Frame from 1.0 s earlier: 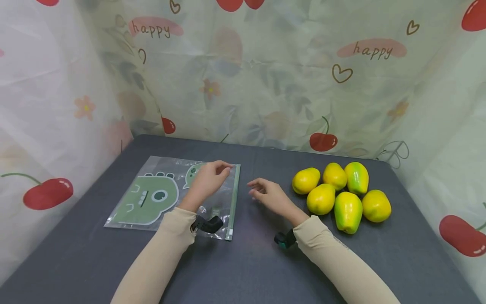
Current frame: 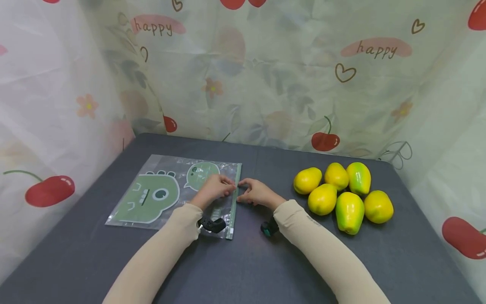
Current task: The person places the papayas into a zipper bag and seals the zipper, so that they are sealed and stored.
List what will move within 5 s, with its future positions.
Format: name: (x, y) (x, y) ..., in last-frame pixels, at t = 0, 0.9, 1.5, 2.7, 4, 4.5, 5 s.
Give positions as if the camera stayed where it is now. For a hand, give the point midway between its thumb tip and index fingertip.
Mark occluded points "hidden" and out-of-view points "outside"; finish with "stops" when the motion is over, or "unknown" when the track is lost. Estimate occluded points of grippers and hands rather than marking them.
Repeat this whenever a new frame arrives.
clear zipper bag with green dinosaur print: (176, 195) (176, 195) (176, 194) (177, 189) (177, 184) (178, 187) (179, 188)
left hand: (235, 185) (237, 189) (233, 187) (228, 168) (223, 161) (229, 168) (229, 170)

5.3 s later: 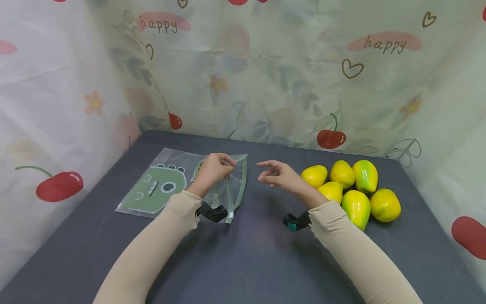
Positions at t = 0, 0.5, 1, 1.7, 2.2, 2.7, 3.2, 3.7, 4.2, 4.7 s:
clear zipper bag with green dinosaur print: (184, 185) (187, 185) (189, 185) (194, 186) stops
right hand: (258, 171) (300, 163) (327, 165) (356, 176) (359, 186) (355, 190) (353, 193) (352, 195) (353, 195) (360, 192)

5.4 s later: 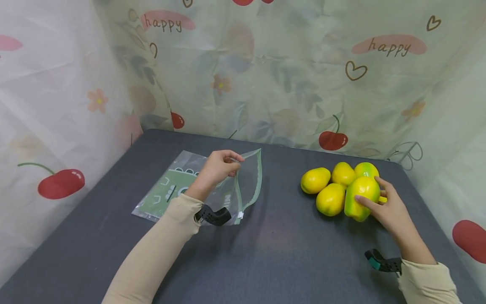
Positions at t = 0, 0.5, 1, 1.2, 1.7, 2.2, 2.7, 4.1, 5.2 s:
yellow papaya with green stripe: (362, 198) (354, 191) (337, 186) (328, 185) (307, 178) (288, 176) (276, 178) (247, 185) (247, 185)
right hand: (362, 184) (353, 178) (337, 174) (330, 173) (313, 170) (296, 171) (282, 173) (266, 178) (271, 179)

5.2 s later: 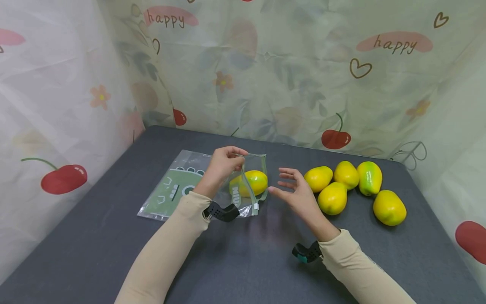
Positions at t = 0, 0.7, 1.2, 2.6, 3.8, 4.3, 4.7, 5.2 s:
yellow papaya: (333, 198) (333, 198) (333, 198) (329, 198) (338, 184) (323, 179) (304, 180) (285, 187)
right hand: (273, 177) (322, 156) (349, 164) (327, 188) (336, 174) (324, 170) (306, 174) (284, 181)

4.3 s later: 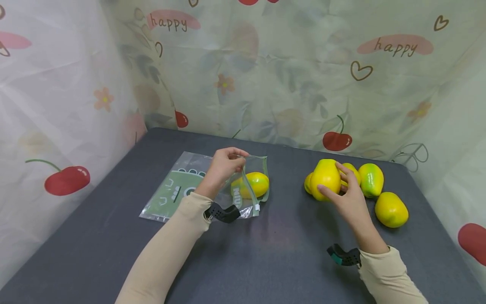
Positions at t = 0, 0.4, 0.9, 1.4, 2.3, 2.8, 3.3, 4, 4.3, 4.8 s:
yellow papaya with green stripe: (251, 185) (251, 185) (251, 185) (244, 185) (231, 186) (209, 178) stops
yellow papaya: (325, 180) (307, 181) (287, 188) (274, 189) (260, 184) (255, 187) (252, 187) (248, 189) (245, 190) (239, 191)
right hand: (326, 171) (308, 175) (285, 183) (274, 184) (261, 182) (259, 185) (258, 186) (257, 188) (256, 189) (256, 193)

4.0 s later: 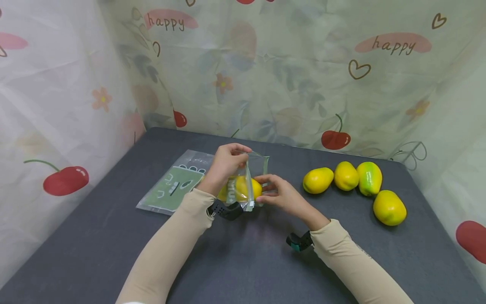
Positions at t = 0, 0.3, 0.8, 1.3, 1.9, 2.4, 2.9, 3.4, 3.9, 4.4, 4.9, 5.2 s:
yellow papaya: (246, 188) (243, 189) (237, 190) (231, 191) stops
right hand: (255, 188) (255, 188) (254, 193) (255, 192) (264, 187) (288, 173) (314, 164) (321, 171) (318, 173) (315, 175) stops

